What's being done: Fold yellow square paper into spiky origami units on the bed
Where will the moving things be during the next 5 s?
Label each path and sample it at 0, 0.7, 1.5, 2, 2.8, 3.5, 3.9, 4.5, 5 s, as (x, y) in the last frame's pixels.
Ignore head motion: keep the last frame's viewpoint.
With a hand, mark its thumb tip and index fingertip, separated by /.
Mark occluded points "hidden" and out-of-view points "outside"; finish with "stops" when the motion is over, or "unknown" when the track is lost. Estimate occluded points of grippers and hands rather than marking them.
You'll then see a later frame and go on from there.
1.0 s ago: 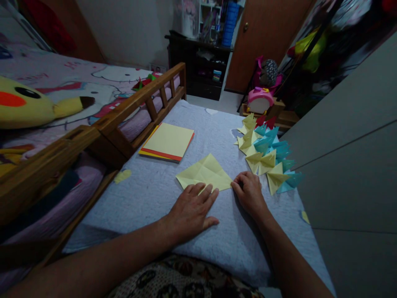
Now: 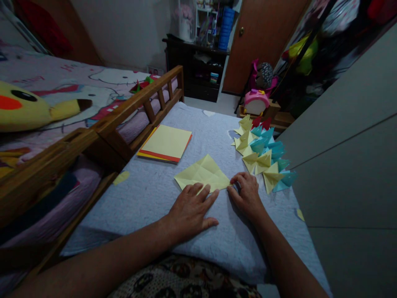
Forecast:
left hand: (217, 222)/(218, 192) (215, 221)/(216, 193) (186, 224)/(192, 205) (177, 208)/(186, 196) (187, 184)/(190, 189) (198, 190)/(195, 196) (198, 196)/(197, 202) (201, 192)/(199, 196) (204, 198)/(200, 205)
right hand: (230, 186)/(230, 184) (221, 186)/(230, 183) (234, 183)/(236, 182) (235, 185)/(232, 180) (232, 185)/(225, 186) (226, 199)/(219, 198) (228, 195)/(222, 184) (227, 190)/(223, 191) (229, 188)/(224, 189)

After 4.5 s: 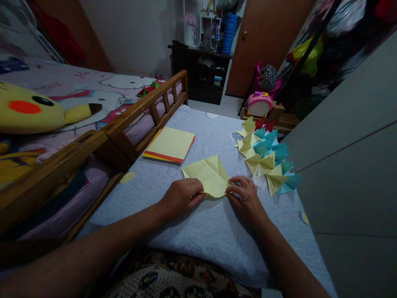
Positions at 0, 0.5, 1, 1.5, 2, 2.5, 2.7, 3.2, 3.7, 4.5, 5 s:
left hand: (204, 193)/(201, 197) (206, 199)/(202, 205) (199, 187)/(200, 181) (199, 189)/(200, 191) (197, 188)/(198, 186) (199, 188)/(202, 189) (204, 191)/(204, 195) (208, 207)/(209, 193) (207, 208)/(214, 195) (213, 214)/(214, 197) (216, 223)/(220, 196)
right hand: (229, 192)/(226, 193) (231, 189)/(227, 190) (232, 189)/(230, 189) stops

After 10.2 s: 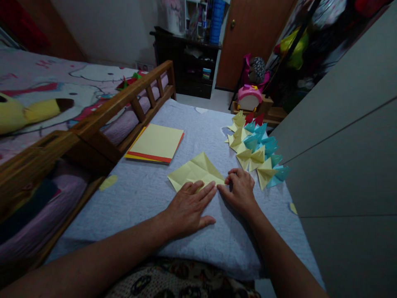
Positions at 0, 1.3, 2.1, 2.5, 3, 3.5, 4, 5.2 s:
creased yellow origami sheet: (197, 171) (197, 172) (198, 173) (197, 175) (197, 175) (197, 176) (196, 175) (191, 178)
left hand: (215, 220)/(217, 189) (214, 219)/(216, 190) (202, 225)/(203, 195) (180, 221)/(184, 200) (177, 219)/(183, 202) (172, 213)/(180, 198) (166, 185)/(183, 173) (194, 202)/(192, 209)
right hand: (220, 183)/(225, 185) (232, 182)/(230, 178) (217, 198)/(207, 193) (211, 203)/(193, 192) (237, 199)/(220, 188) (229, 192)/(219, 185) (207, 190)/(201, 175) (221, 192)/(211, 188)

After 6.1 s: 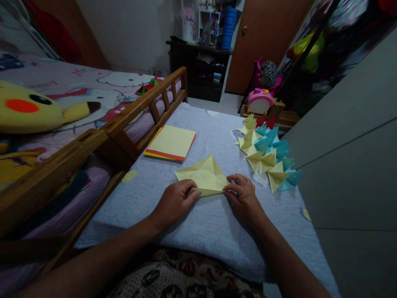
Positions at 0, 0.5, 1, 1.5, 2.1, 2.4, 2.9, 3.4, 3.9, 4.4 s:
left hand: (198, 192)/(195, 196) (194, 185)/(196, 179) (193, 182)/(195, 175) (193, 183)/(197, 181) (196, 196)/(201, 192) stops

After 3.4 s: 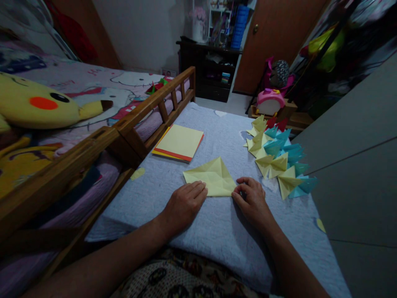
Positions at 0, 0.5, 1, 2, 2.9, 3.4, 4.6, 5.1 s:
left hand: (203, 196)/(208, 191) (201, 197)/(208, 191) (202, 197)/(209, 191) (209, 222)/(212, 193) (213, 226)/(216, 198) (218, 231)/(222, 198) (221, 226)/(225, 197) (221, 225)/(225, 197)

